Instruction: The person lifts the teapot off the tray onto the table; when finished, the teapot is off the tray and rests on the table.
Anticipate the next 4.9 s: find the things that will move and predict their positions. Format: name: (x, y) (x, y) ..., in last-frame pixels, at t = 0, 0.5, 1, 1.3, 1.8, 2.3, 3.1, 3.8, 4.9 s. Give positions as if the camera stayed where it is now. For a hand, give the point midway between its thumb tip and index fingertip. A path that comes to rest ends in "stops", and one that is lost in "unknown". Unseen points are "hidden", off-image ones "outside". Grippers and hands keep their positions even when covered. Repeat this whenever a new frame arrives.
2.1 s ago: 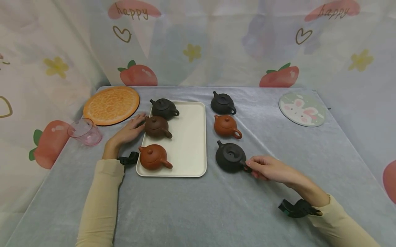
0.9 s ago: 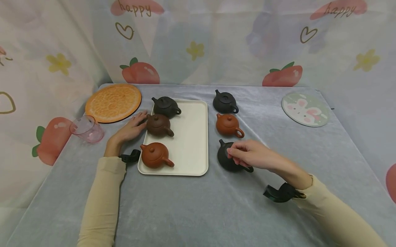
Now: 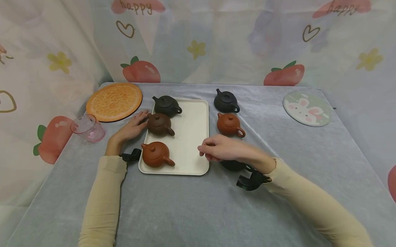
orange-red clay teapot: (156, 154) (156, 154) (156, 154) (156, 154) (156, 154) (156, 153) (157, 154) (165, 154) (178, 162)
right hand: (202, 154) (188, 158) (176, 161) (173, 161) (167, 164) (167, 165) (170, 165) (178, 166) (194, 175)

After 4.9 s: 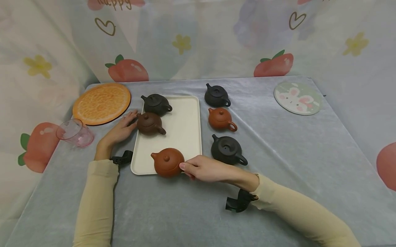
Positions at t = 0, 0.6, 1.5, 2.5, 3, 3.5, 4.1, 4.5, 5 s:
orange-red clay teapot: (169, 163) (179, 169) (193, 175) (213, 181) (225, 184) (236, 186) (247, 187) (254, 185) (265, 182)
right hand: (186, 175) (200, 180) (214, 187) (235, 195) (247, 199) (260, 202) (272, 202) (278, 201) (288, 199)

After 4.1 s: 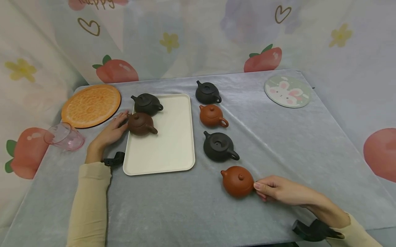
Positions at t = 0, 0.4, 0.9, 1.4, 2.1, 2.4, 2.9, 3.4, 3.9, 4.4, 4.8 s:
orange-red clay teapot: (238, 182) (245, 180) (256, 176) (262, 167) (260, 153) (259, 145) (255, 133) (251, 123) (247, 115) (245, 107) (242, 101)
right hand: (263, 196) (269, 194) (279, 191) (285, 183) (283, 167) (279, 158) (273, 146) (267, 134) (262, 124) (258, 115) (254, 109)

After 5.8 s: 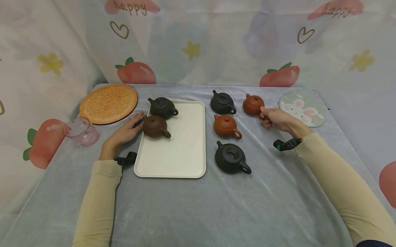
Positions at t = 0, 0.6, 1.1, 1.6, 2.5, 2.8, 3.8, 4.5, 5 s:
right hand: (263, 111) (262, 109) (261, 109) (262, 111) (256, 102) (244, 100) (205, 101) (185, 106) (174, 109)

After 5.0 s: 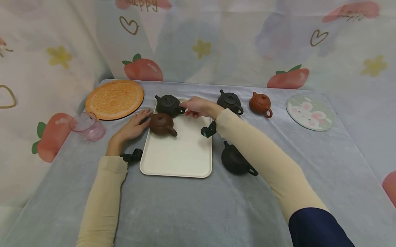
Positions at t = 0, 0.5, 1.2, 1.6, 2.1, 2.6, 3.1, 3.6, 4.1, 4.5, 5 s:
black clay teapot: (168, 106) (168, 106) (169, 106) (169, 107) (172, 105) (175, 103) (177, 103) (181, 104) (182, 109) (185, 114) (187, 118)
right hand: (181, 108) (179, 110) (177, 110) (178, 109) (182, 107) (185, 106) (188, 106) (193, 107) (196, 112) (199, 117) (203, 121)

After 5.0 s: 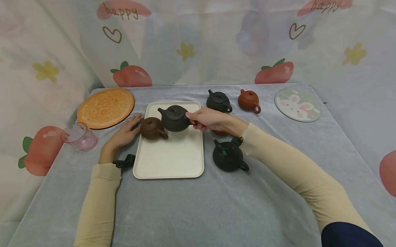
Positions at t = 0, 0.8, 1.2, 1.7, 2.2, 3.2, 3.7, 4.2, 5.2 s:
black clay teapot: (176, 119) (179, 125) (181, 128) (183, 132) (184, 136) (186, 146) (188, 151) (190, 156) (198, 166)
right hand: (191, 120) (196, 127) (199, 130) (201, 134) (203, 137) (207, 149) (211, 153) (214, 159) (223, 168)

